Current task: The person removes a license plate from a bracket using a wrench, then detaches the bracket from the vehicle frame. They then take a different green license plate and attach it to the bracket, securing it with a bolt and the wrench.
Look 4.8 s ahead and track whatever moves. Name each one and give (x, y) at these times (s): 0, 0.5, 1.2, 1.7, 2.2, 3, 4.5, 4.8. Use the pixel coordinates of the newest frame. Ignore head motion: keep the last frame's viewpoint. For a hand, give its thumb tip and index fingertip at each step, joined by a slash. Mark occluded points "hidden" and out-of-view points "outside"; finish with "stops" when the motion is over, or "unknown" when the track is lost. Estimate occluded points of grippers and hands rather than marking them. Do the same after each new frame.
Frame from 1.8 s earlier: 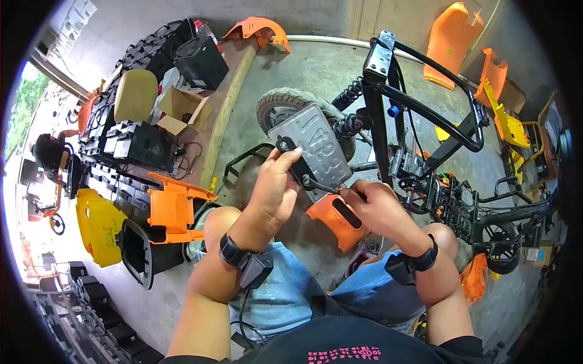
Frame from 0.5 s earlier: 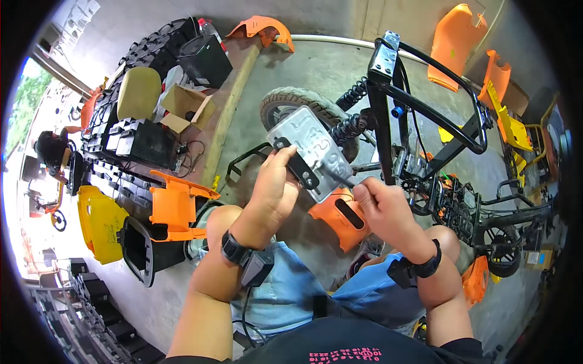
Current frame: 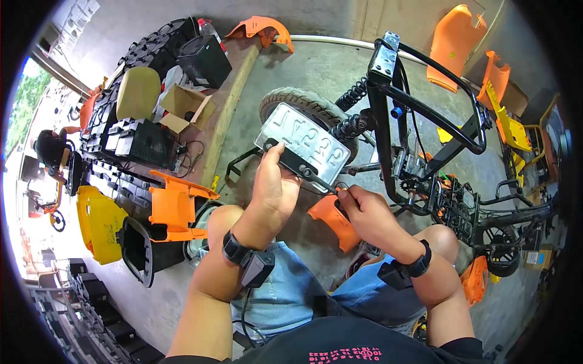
silver license plate with black bracket: (302, 147) (310, 152) (339, 178) (302, 144) (306, 148) (324, 166) (311, 161) (304, 153)
dark offset wrench: (333, 190) (336, 192) (341, 205) (335, 190) (334, 192) (334, 202) (333, 214) (335, 191)
left hand: (279, 142)/(290, 138) (293, 146)/(297, 139) (335, 183)/(338, 172) (279, 141)/(288, 136) (286, 142)/(294, 138) (322, 162)/(322, 159) (301, 150)/(302, 145) (284, 144)/(291, 139)
right hand: (341, 194)/(348, 205) (346, 195)/(356, 201) (354, 210)/(358, 207) (343, 196)/(352, 207) (344, 194)/(352, 205) (349, 206)/(354, 203) (340, 214)/(347, 209) (346, 197)/(348, 197)

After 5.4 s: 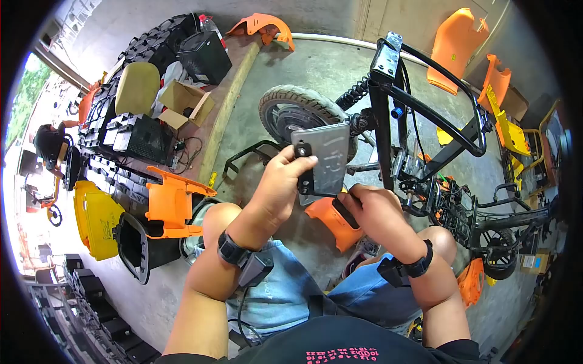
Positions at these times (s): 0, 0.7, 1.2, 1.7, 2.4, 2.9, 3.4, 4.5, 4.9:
silver license plate with black bracket: (321, 162) (304, 156) (319, 157) (343, 182) (304, 152) (317, 158) (346, 181) (308, 150) (323, 166)
dark offset wrench: (333, 196) (330, 197) (333, 196) (334, 209) (332, 193) (332, 197) (334, 208) (333, 191) (333, 199)
left hand: (312, 156)/(316, 148) (289, 145)/(291, 139) (307, 153)/(312, 145) (337, 184)/(338, 176) (282, 142)/(291, 139) (297, 145)/(305, 141) (337, 186)/(339, 176) (281, 139)/(295, 134) (313, 155)/(320, 148)
right hand: (343, 196)/(353, 200) (340, 203)/(351, 206) (342, 196)/(355, 203) (337, 213)/(348, 211) (338, 195)/(350, 207) (339, 198)/(353, 207) (338, 213)/(350, 212) (341, 195)/(350, 205) (339, 203)/(351, 204)

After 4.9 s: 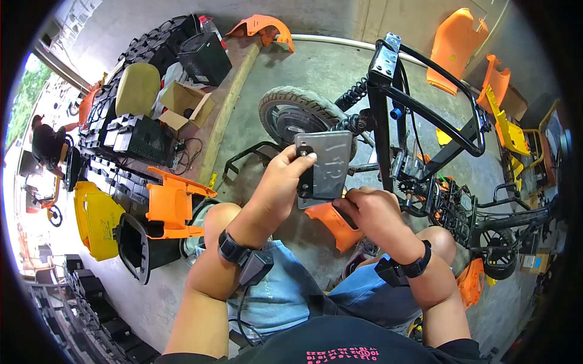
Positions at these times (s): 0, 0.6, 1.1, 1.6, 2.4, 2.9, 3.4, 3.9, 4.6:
silver license plate with black bracket: (322, 167) (311, 159) (304, 150) (311, 155) (345, 177) (304, 156) (304, 150) (311, 152) (327, 166)
dark offset wrench: (332, 199) (327, 212) (332, 194) (331, 196) (334, 205) (334, 192) (331, 195) (333, 195) (335, 199)
left hand: (312, 155)/(319, 149) (297, 146)/(301, 142) (281, 141)/(291, 136) (288, 142)/(297, 135) (338, 179)/(341, 166) (286, 141)/(289, 137) (280, 138)/(292, 133) (288, 139)/(295, 132) (316, 160)/(322, 149)
right hand: (339, 203)/(350, 204) (333, 217)/(346, 214) (336, 197)/(350, 211) (338, 200)/(350, 206) (342, 210)/(353, 209) (344, 197)/(351, 208) (339, 197)/(349, 210) (340, 197)/(348, 206) (341, 202)/(352, 207)

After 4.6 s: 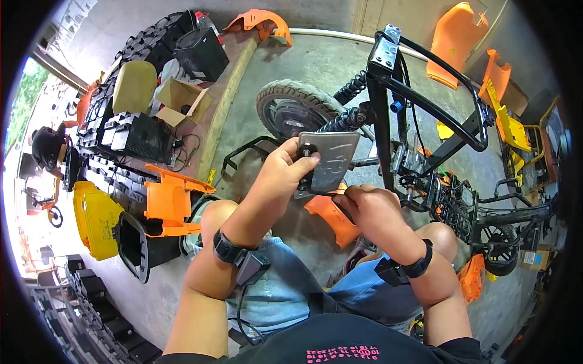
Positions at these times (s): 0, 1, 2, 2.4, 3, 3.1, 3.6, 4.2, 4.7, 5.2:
silver license plate with black bracket: (326, 161) (302, 149) (316, 146) (339, 160) (308, 145) (305, 144) (310, 143) (342, 165) (330, 158) (304, 143)
dark offset wrench: (334, 195) (333, 189) (336, 189) (339, 190) (334, 189) (341, 180) (336, 185) (339, 191) (331, 211) (333, 189)
left hand: (314, 155)/(320, 144) (279, 136)/(288, 130) (296, 135)/(300, 128) (331, 162)/(332, 148) (286, 130)/(293, 123) (281, 132)/(290, 127) (285, 131)/(296, 124) (332, 166)/(335, 153) (324, 156)/(326, 146) (281, 132)/(290, 125)
right hand: (340, 198)/(352, 202) (345, 194)/(349, 202) (346, 193)/(353, 198) (346, 197)/(356, 199) (346, 194)/(354, 201) (350, 187)/(358, 197) (346, 190)/(357, 198) (345, 198)/(356, 200) (337, 212)/(348, 209) (342, 193)/(352, 203)

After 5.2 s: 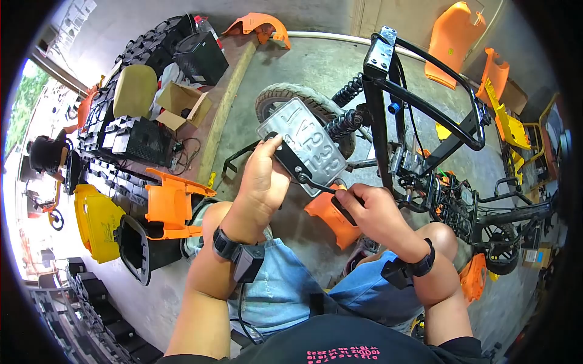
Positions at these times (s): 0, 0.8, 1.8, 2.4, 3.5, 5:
silver license plate with black bracket: (302, 146) (317, 160) (309, 146) hidden (320, 158) (342, 169)
left hand: (278, 135)/(288, 128) (307, 150)/(312, 141) (285, 137)/(294, 129) unknown

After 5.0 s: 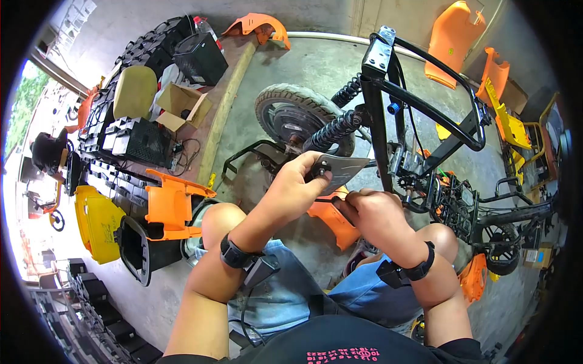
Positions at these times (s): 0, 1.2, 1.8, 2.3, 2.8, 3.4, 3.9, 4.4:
silver license plate with black bracket: (341, 170) (311, 156) (333, 174) (304, 160) (321, 167) (315, 167) (308, 162) (326, 174)
dark offset wrench: (332, 201) (332, 196) (334, 203) (330, 199) (332, 201) (329, 216) (331, 198) (333, 203)
left hand: (329, 176)/(332, 164) (294, 147)/(297, 140) (327, 172)/(330, 159) (286, 146)/(290, 141) (308, 156)/(313, 147) (305, 155)/(309, 148) (290, 147)/(295, 139) (320, 170)/(323, 156)
right hand: (340, 206)/(353, 208) (342, 198)/(351, 205) (340, 209)/(350, 208) (341, 204)/(347, 202) (341, 200)/(355, 206) (336, 221)/(347, 217) (340, 201)/(351, 207) (338, 207)/(350, 207)

